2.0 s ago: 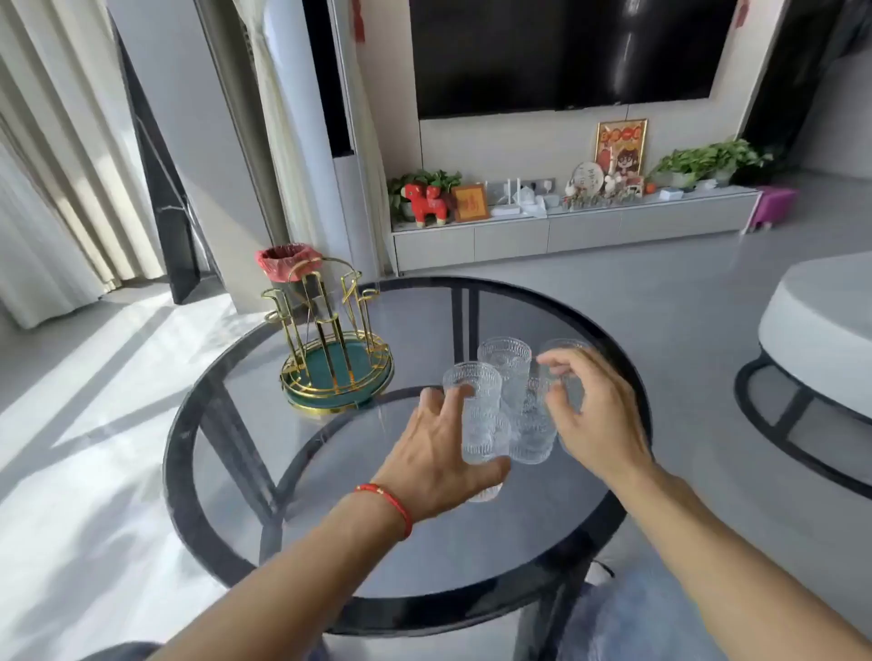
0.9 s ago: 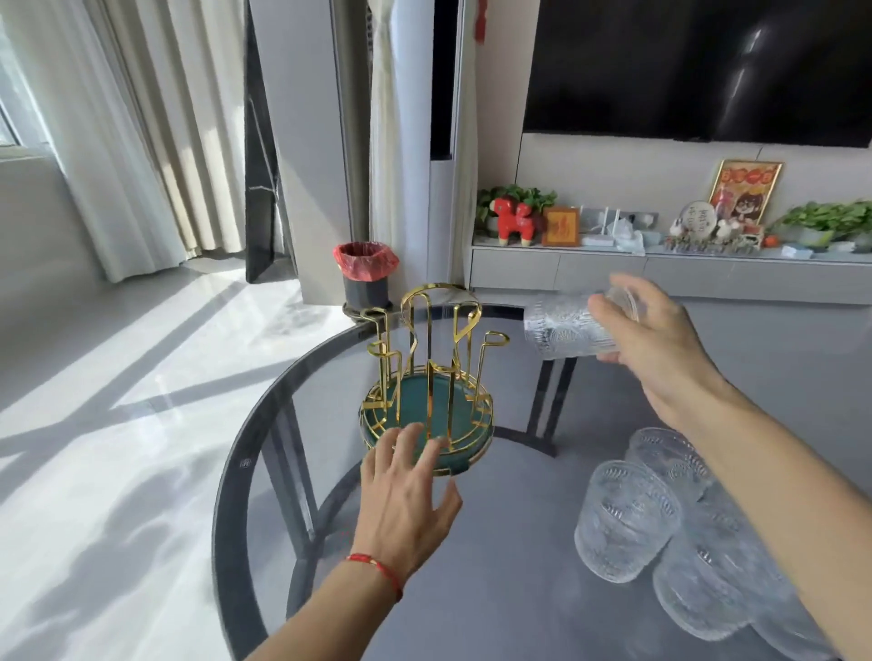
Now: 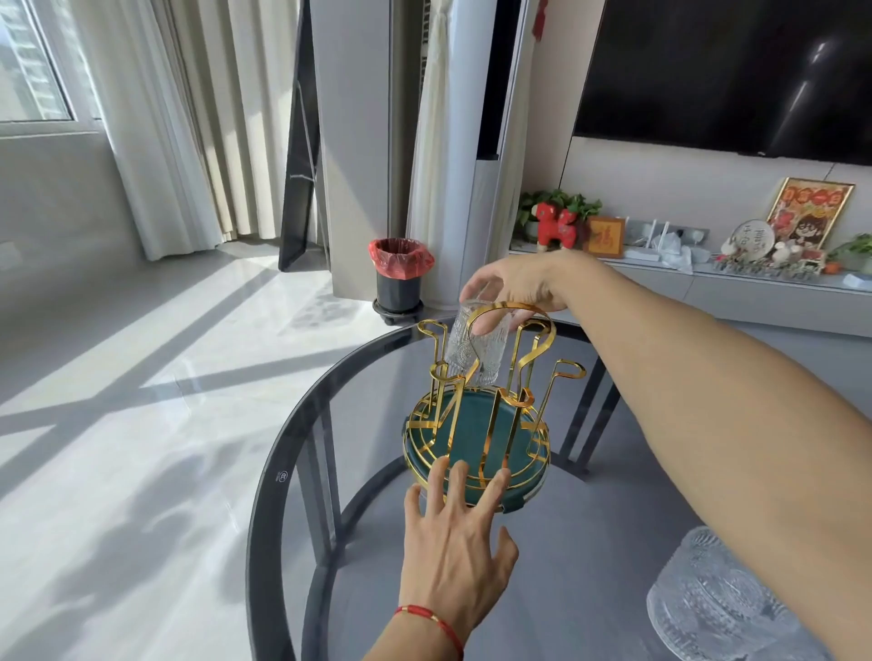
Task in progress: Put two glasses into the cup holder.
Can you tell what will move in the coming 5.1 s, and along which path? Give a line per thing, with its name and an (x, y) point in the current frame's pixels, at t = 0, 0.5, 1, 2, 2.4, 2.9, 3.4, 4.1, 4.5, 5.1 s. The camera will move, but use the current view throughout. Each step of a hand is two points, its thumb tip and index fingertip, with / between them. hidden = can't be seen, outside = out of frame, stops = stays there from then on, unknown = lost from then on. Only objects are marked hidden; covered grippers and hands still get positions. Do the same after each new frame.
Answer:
clear ribbed glass: (708, 600) (708, 600) (715, 593) (614, 506) (674, 461) (608, 309) (545, 333) (528, 351) stops
left hand: (508, 541)/(501, 479) (510, 528)/(501, 466) (771, 660)/(701, 523) (623, 536)/(578, 459) (538, 512)/(520, 487) (528, 544)/(515, 509) (528, 546)/(514, 507) (525, 543)/(515, 505) (523, 542)/(514, 506) outside/(666, 570)
right hand: (479, 338)/(461, 305) (526, 278)/(515, 282) (830, 524)/(798, 505) (691, 510)/(634, 494) (720, 466)/(739, 424) (624, 285)/(648, 261) (558, 318)/(556, 279) (540, 367)/(515, 322) (568, 353)/(553, 315) outside

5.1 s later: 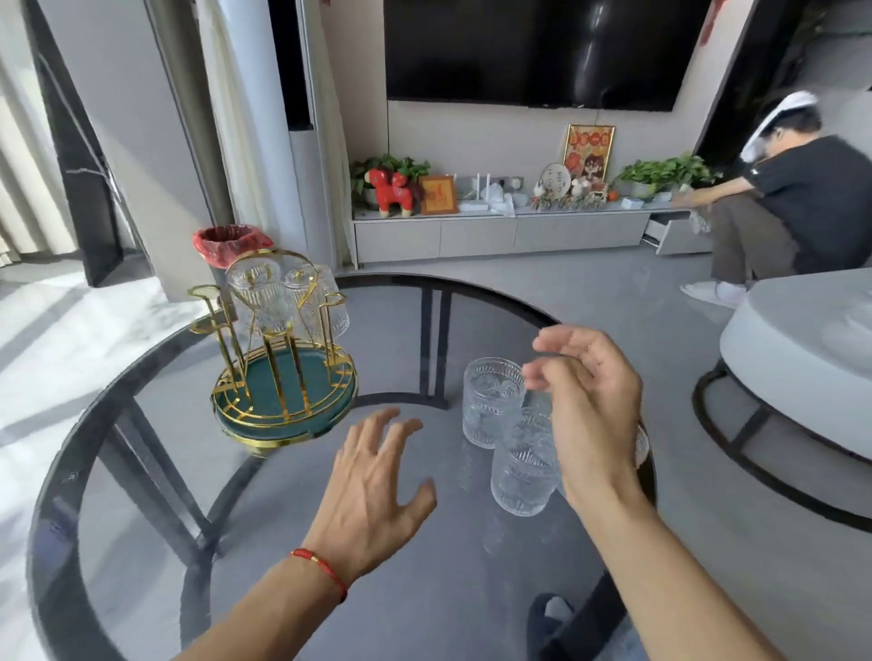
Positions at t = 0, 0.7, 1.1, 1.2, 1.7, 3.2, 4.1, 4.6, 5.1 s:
clear ribbed glass: (527, 463) (513, 455) (405, 395) (389, 398) (369, 392) (196, 289) (209, 321) stops
clear ribbed glass: (597, 456) (597, 456) (597, 456) (597, 456) (597, 456) (597, 456) (597, 456) (600, 460) (580, 486)
left hand: (433, 486)/(420, 430) (553, 471)/(502, 401) (404, 399)/(372, 354) (366, 399)/(353, 372) (298, 405)/(308, 392) (283, 465)/(283, 410) (293, 466)/(282, 416) (452, 486)/(454, 439) (519, 511)/(504, 449)
right hand: (547, 365)/(536, 341) (579, 374)/(565, 359) (452, 390)/(436, 368) (434, 389)/(414, 384) (400, 379)/(390, 377) (153, 268)/(184, 238) (261, 334)/(255, 307) (572, 457)/(628, 397) (563, 507)/(572, 437)

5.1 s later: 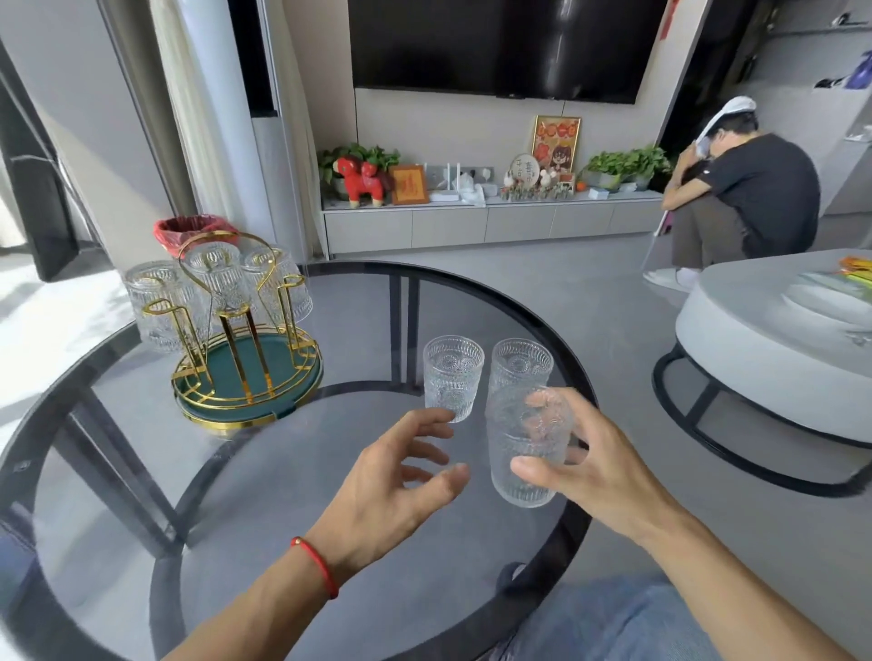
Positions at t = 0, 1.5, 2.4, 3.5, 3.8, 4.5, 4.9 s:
clear ribbed glass: (527, 446) (294, 276) (289, 312) stops
clear ribbed glass: (451, 377) (451, 377) (451, 377) (411, 400) (350, 389) (194, 278) (170, 295)
left hand: (468, 469)/(457, 415) (276, 440)/(267, 388) (295, 414)/(289, 387) (436, 401)/(396, 358) (344, 392)/(311, 364) (259, 475)/(262, 395) (259, 471)/(260, 394)
right hand: (510, 464)/(522, 403) (275, 254)/(307, 222) (296, 315)/(317, 270) (446, 351)/(442, 331) (385, 367)/(358, 381) (192, 266)/(208, 215) (148, 284)/(160, 229)

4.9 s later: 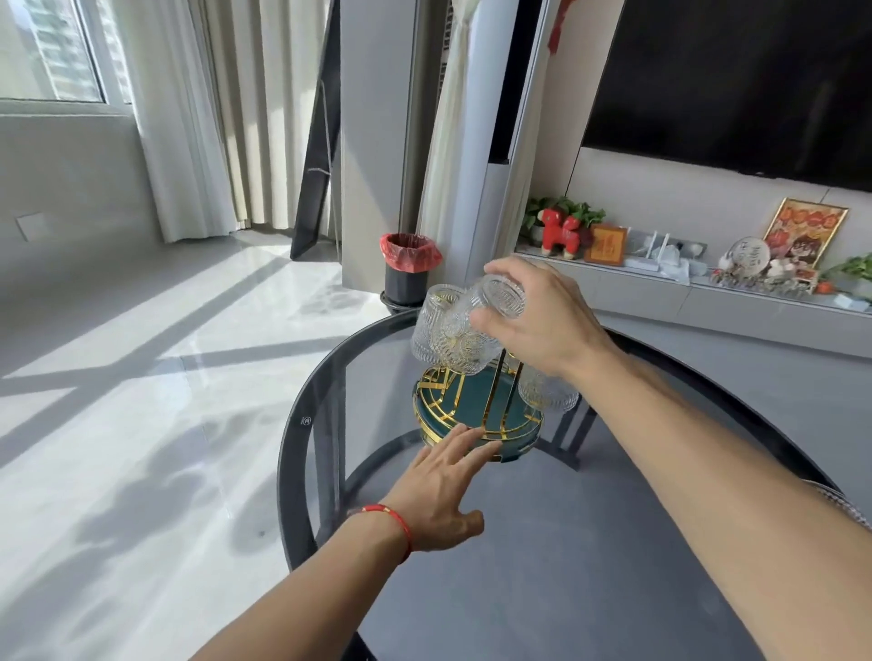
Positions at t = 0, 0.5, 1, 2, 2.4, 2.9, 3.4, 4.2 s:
clear ribbed glass: (477, 324) (452, 365) (459, 361) stops
clear ribbed glass: (838, 504) (838, 504) (838, 504) (781, 529) (651, 499) (618, 404) (540, 346) (518, 387)
left hand: (482, 512)/(499, 434) (479, 506)/(495, 436) (515, 477)/(536, 452) (711, 539)/(679, 483) (681, 509)/(619, 443) (518, 494)/(517, 429) (490, 514)/(504, 447) (494, 510)/(505, 459)
right hand: (472, 312)/(487, 265) (443, 345)/(453, 306) (497, 368)/(496, 328) (733, 529)/(774, 477) (644, 533)/(646, 462) (622, 399)/(660, 361) (529, 324)/(556, 279) (521, 373)/(526, 331)

